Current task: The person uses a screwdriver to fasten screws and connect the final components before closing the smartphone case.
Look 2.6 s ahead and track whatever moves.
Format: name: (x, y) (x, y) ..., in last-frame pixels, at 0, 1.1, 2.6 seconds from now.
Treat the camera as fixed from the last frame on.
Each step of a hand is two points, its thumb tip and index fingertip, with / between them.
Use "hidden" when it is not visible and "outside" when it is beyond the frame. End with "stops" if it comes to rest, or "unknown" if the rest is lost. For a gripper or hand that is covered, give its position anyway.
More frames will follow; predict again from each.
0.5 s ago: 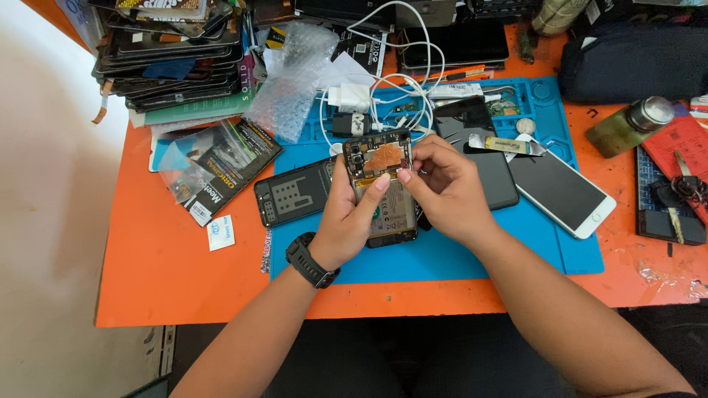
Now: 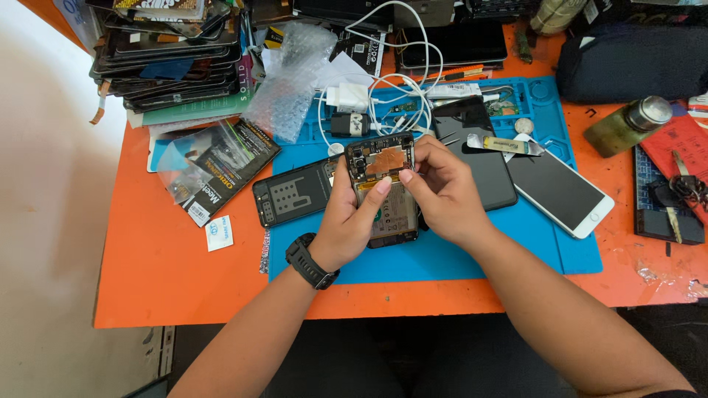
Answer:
right hand: (404, 166)/(411, 178) (403, 170)/(402, 177) (407, 171)/(396, 176)

